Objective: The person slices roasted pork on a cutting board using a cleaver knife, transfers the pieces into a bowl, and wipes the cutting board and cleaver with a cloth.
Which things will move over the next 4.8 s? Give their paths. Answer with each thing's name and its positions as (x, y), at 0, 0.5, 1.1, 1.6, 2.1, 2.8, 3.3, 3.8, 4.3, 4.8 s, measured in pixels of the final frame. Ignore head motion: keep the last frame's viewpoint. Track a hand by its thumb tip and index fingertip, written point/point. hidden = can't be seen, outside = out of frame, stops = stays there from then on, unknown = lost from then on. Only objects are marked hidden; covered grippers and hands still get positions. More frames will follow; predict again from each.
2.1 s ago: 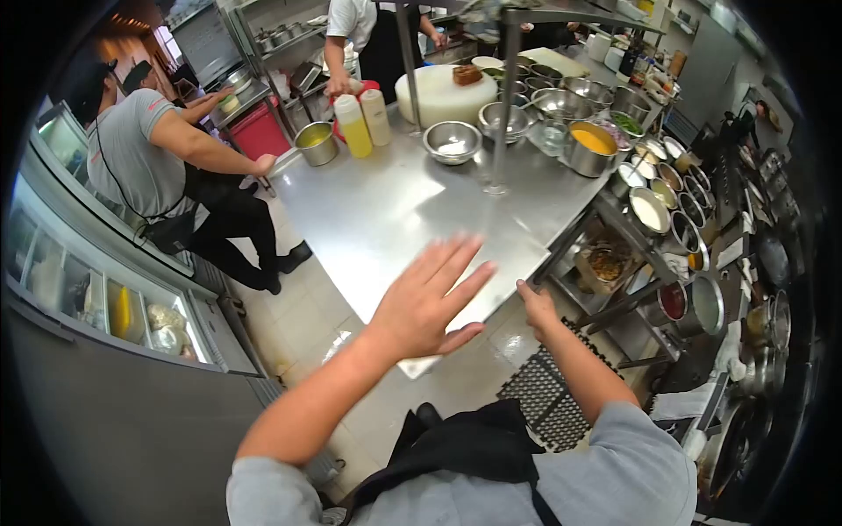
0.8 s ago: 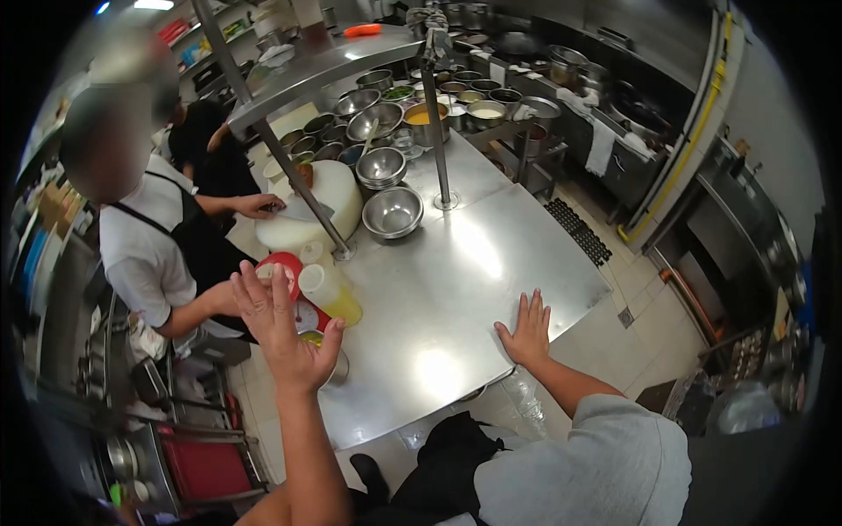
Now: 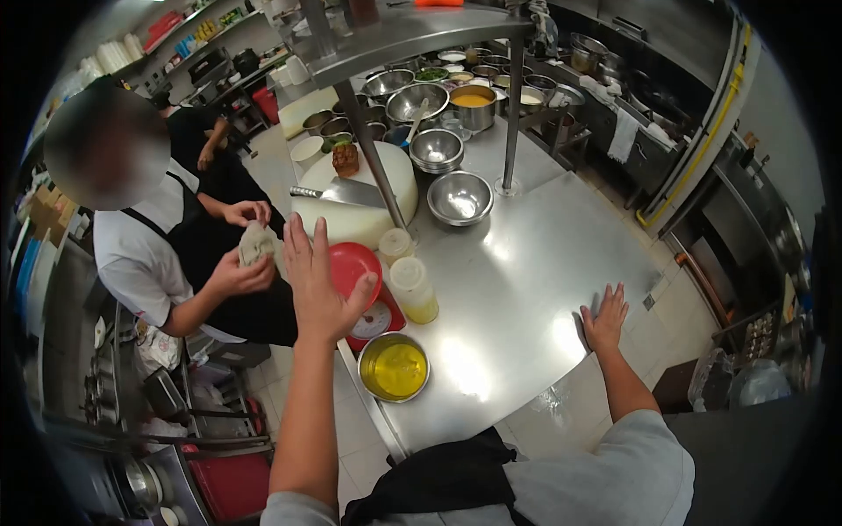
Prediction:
steel cleaver: (347, 193) (347, 193) (347, 193) (347, 193) (347, 193) (346, 194) (345, 214) (343, 218) (326, 196) (302, 184)
roasted pork belly: (345, 159) (345, 159) (345, 159) (345, 159) (345, 159) (345, 159) (339, 156) (331, 153) (337, 158) (310, 164)
left hand: (372, 275)/(322, 219) (267, 335)/(232, 292) (260, 376)/(241, 341) (267, 281)/(265, 253) (278, 176)/(278, 163) (285, 172)/(291, 160) (326, 164)/(355, 137) (264, 197)/(281, 196) (328, 169)/(349, 143) (304, 173)/(314, 155)
right hand: (582, 310)/(609, 286) (534, 299)/(569, 280) (475, 231)/(506, 221) (293, 278)/(304, 250) (237, 202)/(260, 182) (314, 185)/(318, 209) (311, 216)/(320, 221) (309, 221)/(312, 225) (294, 199)/(295, 206) (272, 191)/(274, 198)

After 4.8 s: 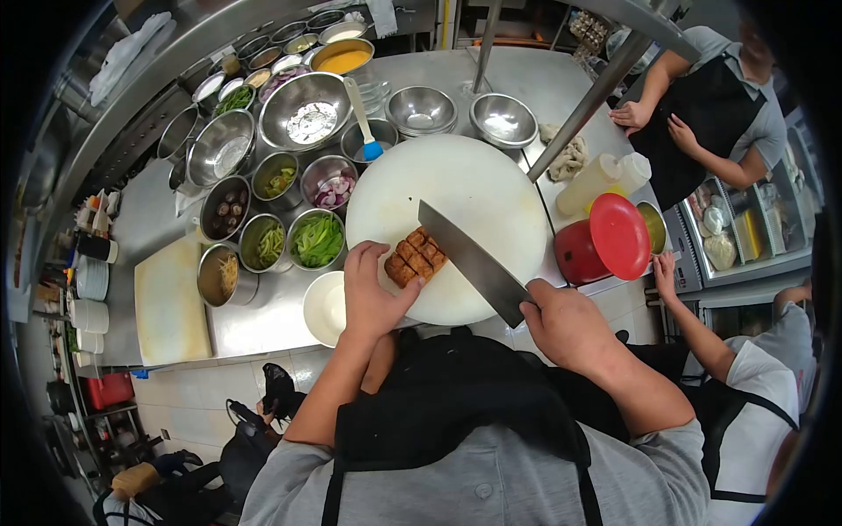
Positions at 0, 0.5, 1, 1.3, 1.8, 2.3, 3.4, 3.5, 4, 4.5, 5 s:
steel cleaver: (479, 268) (465, 268) (464, 269) (464, 271) (487, 290) (502, 276) (460, 282) (457, 279) (448, 274) (467, 290) (467, 289)
roasted pork belly: (414, 258) (423, 252) (430, 251) (435, 253) (435, 255) (428, 259) (430, 257) (429, 256) (428, 256) (444, 265) (444, 265)
left hand: (414, 281)/(388, 248) (427, 271)/(416, 249) (430, 270)/(420, 248) (432, 270)/(423, 250) (434, 274)/(421, 250) (396, 294)/(375, 270) (419, 278)/(405, 257) (420, 279)/(406, 257) (425, 286)/(408, 262) (457, 205)/(438, 162) (436, 233)/(402, 206)
right hand: (529, 306)/(540, 303) (522, 309)/(527, 302) (511, 304)/(515, 298) (510, 305)/(511, 299) (548, 329)/(546, 321) (556, 319)/(561, 311) (510, 326)/(512, 317) (506, 321)/(509, 312) (495, 314)/(495, 305) (510, 330)/(509, 318) (510, 328)/(509, 318)

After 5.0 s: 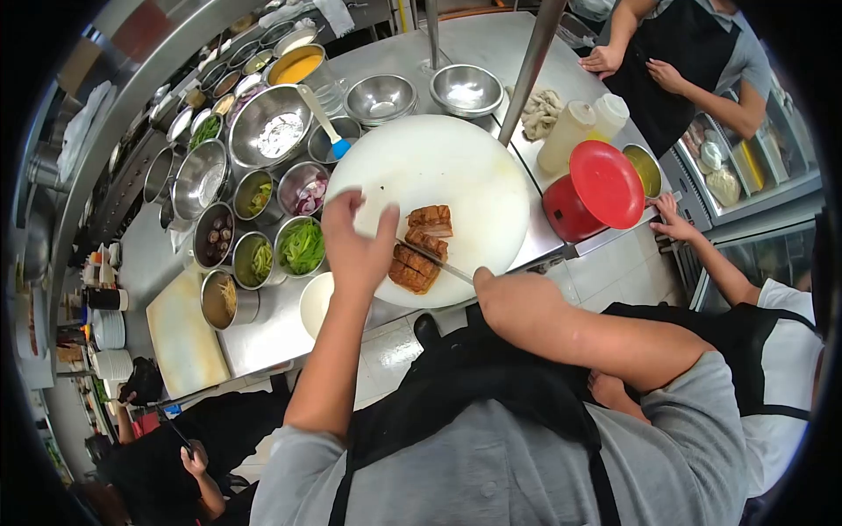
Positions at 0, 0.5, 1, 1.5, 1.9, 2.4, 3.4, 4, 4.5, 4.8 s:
steel cleaver: (449, 268) (445, 249) (431, 271) (432, 273) (459, 279) (459, 265) (429, 278) (437, 277) (464, 251) (471, 250)
left hand: (402, 218)/(366, 197) (420, 293)/(379, 263) (410, 288)/(398, 275) (381, 270)/(357, 263) (278, 65)/(254, 34) (286, 117)/(261, 109) (411, 290)/(404, 274) (407, 298)/(386, 262) (420, 281)/(400, 249) (403, 265)/(381, 239)
right hand: (498, 302)/(495, 290) (513, 283)/(512, 273) (504, 317)/(505, 306) (508, 331)/(510, 316) (523, 339)/(524, 325) (515, 318)/(531, 312) (490, 321)/(490, 311) (505, 317)/(503, 304) (528, 290)/(526, 280) (526, 281)/(535, 273)

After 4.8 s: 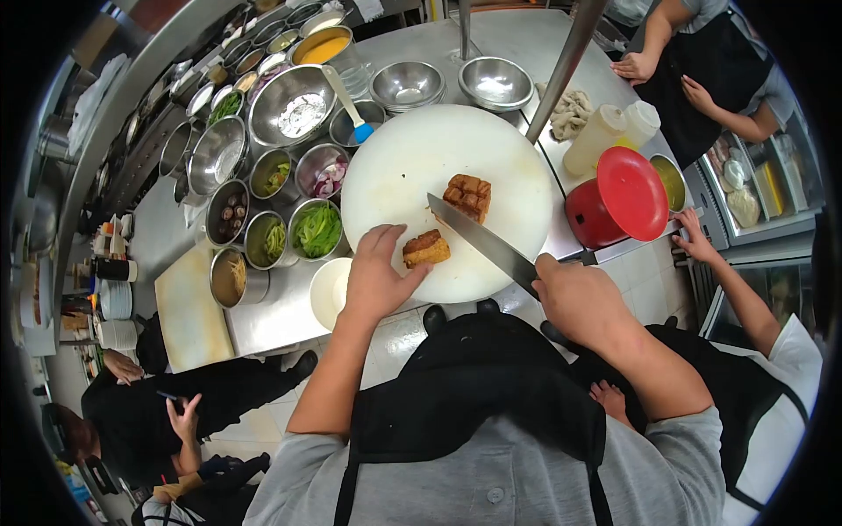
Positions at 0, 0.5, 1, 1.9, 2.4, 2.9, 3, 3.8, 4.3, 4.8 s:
steel cleaver: (491, 247) (475, 258) (489, 247) (445, 256) (435, 252) (431, 246) (436, 235) (455, 276) (447, 269) (458, 218)
left hand: (420, 257)/(399, 228) (433, 279)/(415, 257) (441, 268)/(421, 243) (433, 272)/(426, 258) (305, 298)/(281, 279) (282, 302)/(278, 303) (305, 287)/(302, 290) (430, 278)/(415, 268) (430, 278)/(412, 269) (429, 269)/(403, 245)
right hand: (545, 285)/(554, 278) (535, 294)/(550, 286) (541, 287)/(554, 281) (493, 285)/(499, 277) (485, 287)/(495, 278) (487, 282)/(499, 276) (493, 277)/(507, 271) (518, 318)/(522, 306) (501, 307)/(503, 296) (508, 270)/(521, 262)

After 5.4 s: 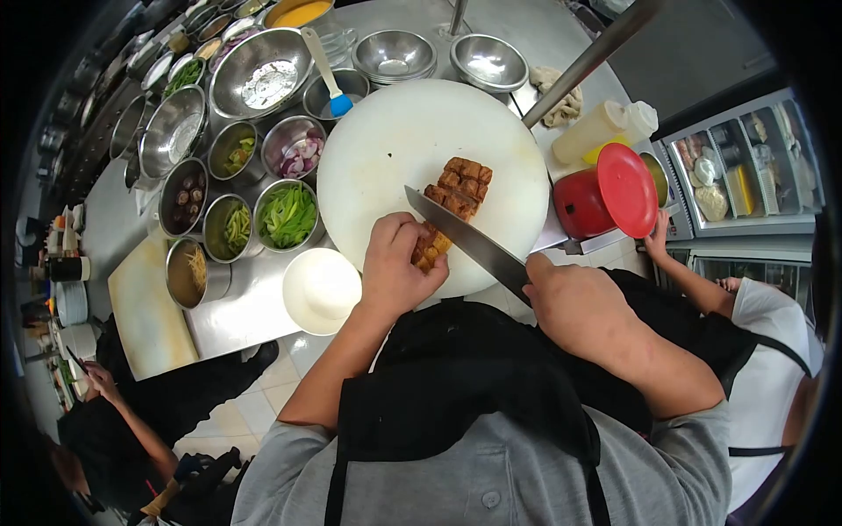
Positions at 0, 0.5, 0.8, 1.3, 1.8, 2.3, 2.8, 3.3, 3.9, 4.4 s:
steel cleaver: (478, 246) (437, 219) (439, 228) (508, 208) (524, 218) (545, 208) (548, 219) (544, 231) (492, 252) (465, 233)
roasted pork belly: (445, 220) (446, 213) (446, 214) (445, 218) (441, 214) (465, 195) (462, 226) (461, 222) (455, 238) (455, 238)
left hand: (436, 257)/(423, 234) (436, 249)/(429, 234) (435, 250)/(427, 234) (458, 249)/(427, 206) (431, 234)/(425, 216) (440, 215)/(457, 196) (449, 237)/(431, 201) (458, 262)/(422, 210) (457, 263)/(442, 234) (455, 263)/(442, 233)
right hand: (541, 287)/(549, 277) (504, 266)/(505, 254) (501, 281)/(501, 268) (553, 261)/(568, 255) (561, 273)/(575, 269) (574, 263)/(591, 261) (578, 272)/(593, 270) (577, 282)/(589, 278) (556, 300)/(559, 289) (525, 286)/(526, 272)

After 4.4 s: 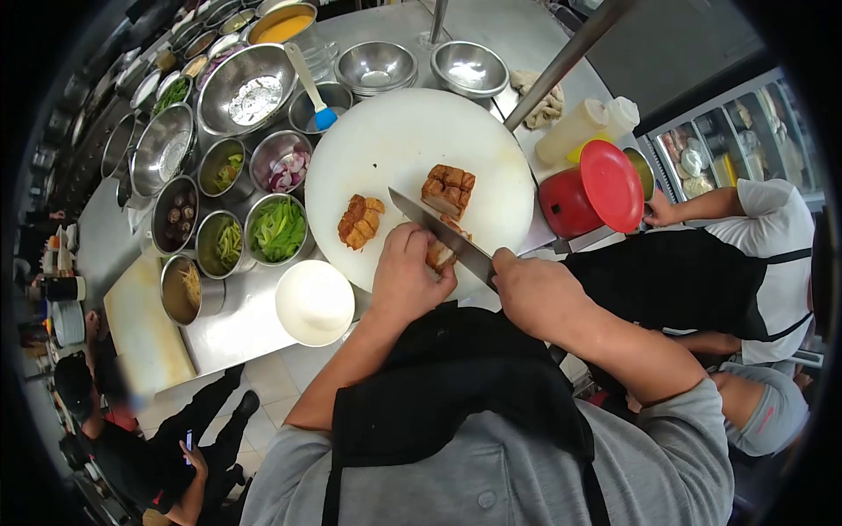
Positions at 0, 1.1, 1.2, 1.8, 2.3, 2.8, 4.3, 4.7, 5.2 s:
steel cleaver: (451, 238) (474, 221) (488, 222) (488, 249) (483, 232) (489, 244) (509, 211) (530, 209) (561, 211)
roasted pork belly: (442, 243) (443, 244) (445, 243) (450, 239) (441, 237) (448, 237) (452, 215) (440, 209) (465, 186)
left hand: (443, 268)/(429, 240) (438, 273)/(424, 242) (441, 274)/(425, 239) (455, 257)/(431, 225) (320, 249)/(314, 235) (455, 256)/(426, 228) (472, 250)/(466, 221) (438, 254)/(435, 235) (450, 196)/(464, 150)
right hand: (514, 287)/(514, 272) (533, 278)/(541, 269) (541, 277)/(551, 270) (555, 297)/(555, 284) (553, 280)/(555, 270) (558, 292)/(556, 280) (555, 262)/(568, 257) (569, 263)/(582, 259) (590, 264)/(603, 261)

